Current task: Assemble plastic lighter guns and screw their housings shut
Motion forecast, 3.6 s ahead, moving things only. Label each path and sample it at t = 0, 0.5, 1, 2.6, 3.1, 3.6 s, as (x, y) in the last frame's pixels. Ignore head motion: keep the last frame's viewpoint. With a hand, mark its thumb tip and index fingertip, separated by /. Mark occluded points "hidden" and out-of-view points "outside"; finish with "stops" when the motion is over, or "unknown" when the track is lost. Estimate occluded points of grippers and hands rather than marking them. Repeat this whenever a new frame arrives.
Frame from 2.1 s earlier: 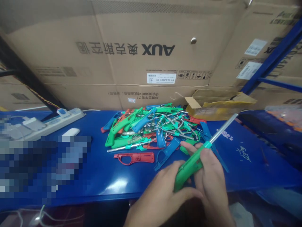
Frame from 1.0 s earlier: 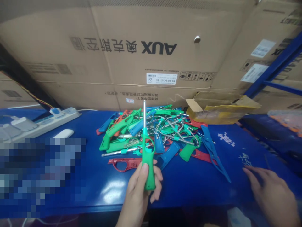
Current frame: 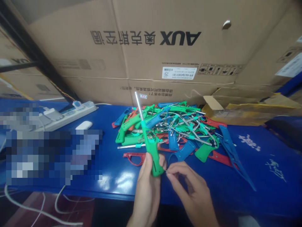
green lighter gun with metal nozzle: (151, 144) (153, 147) (152, 143) (155, 146) (156, 147) (139, 141)
left hand: (148, 150)/(161, 154) (149, 148)/(162, 152) (154, 152)/(165, 160) (171, 168)/(167, 151) (174, 167)/(169, 154) (156, 158)/(157, 156)

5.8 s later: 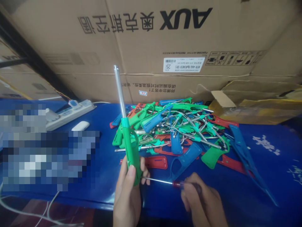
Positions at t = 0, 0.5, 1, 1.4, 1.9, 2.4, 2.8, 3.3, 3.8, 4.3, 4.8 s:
green lighter gun with metal nozzle: (130, 143) (133, 142) (132, 142) (133, 142) (134, 142) (136, 141) (134, 141) (134, 141) (131, 140) (134, 142) (134, 141)
screwdriver with dark red handle: hidden (179, 187) (175, 185) (176, 185) (174, 184) (175, 183) (174, 183) (174, 183) (172, 187) (176, 183) (176, 186)

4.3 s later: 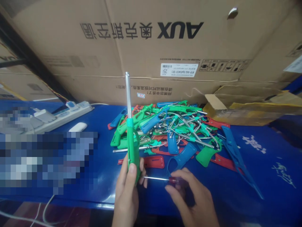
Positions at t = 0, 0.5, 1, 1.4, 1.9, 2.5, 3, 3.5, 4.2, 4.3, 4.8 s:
green lighter gun with metal nozzle: (132, 142) (132, 141) (137, 141) (135, 141) (137, 141) (137, 141) (136, 142) (138, 142) stops
screwdriver with dark red handle: (172, 180) (172, 183) (174, 185) (174, 190) (174, 183) (173, 190) (172, 186) stops
right hand: (169, 183)/(170, 179) (170, 186)/(170, 177) (174, 189)/(172, 182) (172, 193)/(172, 186) (175, 186)/(173, 181) (174, 191)/(172, 196) (172, 188)/(168, 188) (172, 189)/(169, 188) (175, 186)/(171, 180) (175, 185)/(172, 190) (175, 188)/(171, 190)

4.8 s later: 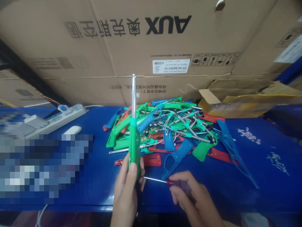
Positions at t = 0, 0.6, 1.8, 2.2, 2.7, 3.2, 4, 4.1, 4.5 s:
right hand: (172, 185)/(169, 188) (170, 189)/(167, 194) (167, 183)/(171, 198) (168, 182)/(169, 186) (169, 185)/(168, 184) (168, 182)/(166, 187) (167, 184)/(168, 189) stops

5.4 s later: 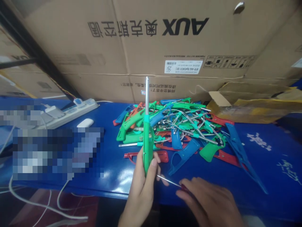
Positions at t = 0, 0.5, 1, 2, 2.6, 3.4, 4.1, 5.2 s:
green lighter gun with metal nozzle: (148, 137) (152, 139) (150, 139) (152, 141) (199, 150) (188, 136) (174, 132) (249, 157)
screwdriver with dark red handle: (182, 187) (183, 190) (172, 184) (168, 189) (216, 215) (209, 203) (210, 182) (210, 170)
left hand: (155, 158)/(157, 152) (158, 163)/(159, 151) (156, 160)/(156, 149) (151, 164)/(159, 155) (201, 199)/(203, 174) (176, 166)/(192, 160) (172, 157)/(170, 144) (189, 172)/(190, 161)
right hand: (187, 192)/(180, 191) (188, 196)/(179, 195) (180, 194)/(169, 183) (179, 200)/(169, 185) (224, 208)/(201, 209) (206, 202)/(196, 197) (207, 187)/(205, 183) (241, 153)/(226, 149)

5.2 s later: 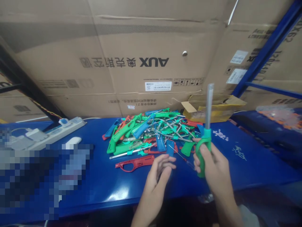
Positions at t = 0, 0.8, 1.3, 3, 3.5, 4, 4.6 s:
green lighter gun with metal nozzle: (205, 145) (184, 146) (164, 172) (249, 100) hidden hidden hidden
left hand: (169, 165)/(170, 157) (166, 163)/(169, 156) (155, 159)/(162, 159) (160, 161)/(159, 152) (161, 163)/(161, 153) (164, 164)/(168, 158) (165, 137)/(162, 129)
right hand: (199, 143)/(193, 143) (181, 151)/(181, 147) (163, 174)/(156, 172) (257, 105)/(261, 100) unknown

